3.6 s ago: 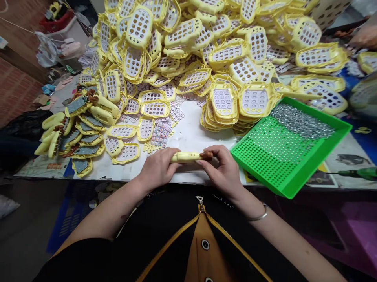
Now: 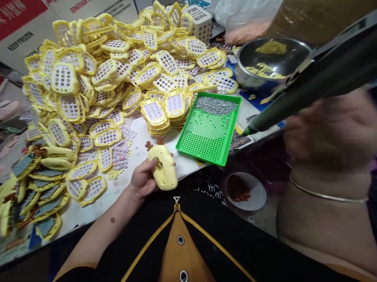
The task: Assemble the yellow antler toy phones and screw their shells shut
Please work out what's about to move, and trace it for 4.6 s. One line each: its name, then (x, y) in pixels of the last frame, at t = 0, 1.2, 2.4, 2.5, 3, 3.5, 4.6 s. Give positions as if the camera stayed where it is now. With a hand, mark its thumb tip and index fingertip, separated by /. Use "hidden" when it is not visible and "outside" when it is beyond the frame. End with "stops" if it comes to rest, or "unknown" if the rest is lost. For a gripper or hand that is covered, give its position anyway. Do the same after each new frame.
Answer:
yellow antler toy phone: (163, 167) (194, 159) (198, 161) (199, 162) (199, 161) (199, 159) (200, 157)
dark electric screwdriver: (315, 82) hidden (311, 113) (313, 114) (316, 125) (335, 103) (341, 114)
left hand: (159, 157)/(167, 153) (202, 149)/(202, 147) (214, 154)/(210, 150) (215, 152)/(212, 150) (214, 152)/(213, 149) (211, 150)/(210, 147) (212, 146)/(208, 142)

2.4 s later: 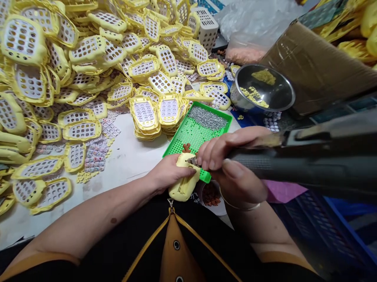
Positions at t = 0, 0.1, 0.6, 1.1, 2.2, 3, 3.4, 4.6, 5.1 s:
yellow antler toy phone: (184, 177) (185, 178) (185, 176) (186, 174) (186, 172) (185, 170) (182, 164) (182, 157) (182, 156)
dark electric screwdriver: (300, 159) (302, 161) (304, 175) (312, 148) (329, 169) (331, 171) (308, 146) (314, 212) (320, 207)
left hand: (201, 173)/(197, 166) (202, 172)/(199, 166) (201, 171)/(200, 165) (198, 167)/(197, 163) (201, 165)/(196, 158) (197, 160)/(195, 156) (191, 156)/(188, 143) (193, 154)/(186, 142) (192, 153)/(186, 141)
right hand: (226, 164)/(226, 146) (215, 162)/(223, 156) (227, 178)/(241, 167) (233, 146)/(244, 134) (271, 173)/(287, 155) (276, 166)/(294, 153) (235, 146)/(242, 134) (236, 204)/(249, 200) (270, 208)/(278, 191)

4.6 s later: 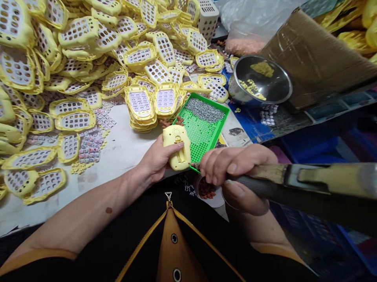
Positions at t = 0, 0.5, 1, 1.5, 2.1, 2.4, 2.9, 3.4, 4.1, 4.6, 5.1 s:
yellow antler toy phone: (177, 147) (177, 147) (176, 148) (177, 146) (177, 147) (176, 147) (166, 151) (99, 192) (94, 186) (116, 186) (97, 191)
dark electric screwdriver: (300, 190) (306, 186) (290, 134) (297, 151) (293, 201) (286, 193) (316, 222) (287, 186) (205, 183) stops
left hand: (188, 144)/(181, 133) (187, 143)/(181, 132) (187, 142)/(181, 132) (187, 141)/(182, 132) (186, 142)/(181, 133) (184, 143)/(179, 133) (170, 145)/(169, 139) (52, 187)/(99, 168) (82, 201)/(92, 174) (107, 192)/(114, 180) (97, 198)/(100, 187)
right hand: (227, 186)/(239, 180) (259, 187)/(267, 169) (222, 137)/(229, 124) (252, 148)/(257, 136) (200, 198)/(212, 195) (194, 193)/(207, 196) unknown

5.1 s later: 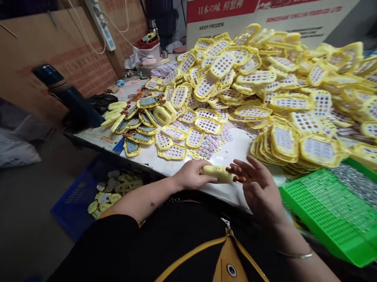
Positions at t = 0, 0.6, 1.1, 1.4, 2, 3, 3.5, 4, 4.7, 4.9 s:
yellow antler shell with circuit board: (148, 101) (148, 101) (151, 93) (199, 129) (218, 160) (208, 153) (213, 152) (220, 145) (223, 159) (223, 160)
yellow front shell with keypad: (284, 139) (284, 139) (284, 139) (284, 139) (284, 139) (233, 163) (233, 165) (223, 151) (224, 159) (225, 161)
left hand: (218, 179)/(217, 172) (141, 127)/(138, 117) (159, 102)/(148, 87) (196, 137)/(194, 112) (218, 156)/(232, 161) (203, 152)/(215, 155) (206, 135)/(220, 150) (227, 148)/(218, 133) (228, 149)/(223, 145) (231, 151)/(223, 145)
right hand: (246, 180)/(244, 160) (207, 175)/(205, 176) (204, 161)/(202, 164) (219, 137)/(216, 135) (275, 144)/(278, 144) (265, 167)/(247, 153) (249, 172)/(224, 159) (219, 162)/(220, 148) (222, 166)/(214, 167) (222, 166)/(218, 171)

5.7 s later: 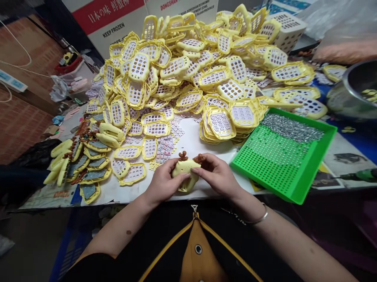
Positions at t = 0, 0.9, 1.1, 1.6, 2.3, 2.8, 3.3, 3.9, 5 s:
yellow antler shell with circuit board: (186, 174) (205, 172) (204, 169) (203, 168) (196, 167) (194, 172) (190, 174) (181, 148) (242, 178)
yellow front shell with keypad: (188, 164) (206, 169) (204, 167) (202, 166) (195, 164) (192, 169) (188, 171) (189, 146) hidden
left hand: (189, 175)/(187, 160) (197, 177)/(207, 171) (196, 175)/(204, 168) (197, 175)/(201, 170) (191, 174)/(197, 166) (183, 175)/(187, 169) (183, 177)/(190, 169) (180, 160)/(187, 153) (245, 168)/(248, 163)
right hand: (191, 169)/(193, 159) (203, 173)/(206, 173) (202, 172)/(206, 173) (201, 171)/(206, 172) (198, 170)/(197, 166) (203, 172)/(204, 168) (190, 176)/(189, 171) (192, 175)/(193, 168) unknown

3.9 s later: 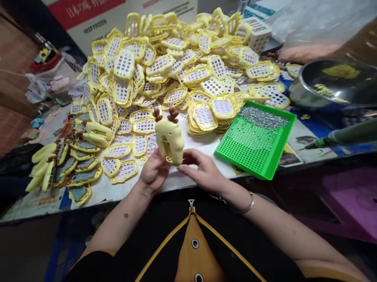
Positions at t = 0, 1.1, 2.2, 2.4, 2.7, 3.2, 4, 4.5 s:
dark electric screwdriver: (350, 136) hidden outside outside outside outside outside outside
yellow antler shell with circuit board: (168, 141) (222, 163) (247, 157) (247, 158) (246, 159) stops
left hand: (167, 151)/(175, 146) (224, 153)/(227, 149) (261, 149)/(254, 151) (263, 153)/(254, 152) (265, 153)/(256, 151) (266, 153)/(258, 152) (262, 152)/(255, 151) (264, 155)/(256, 153)

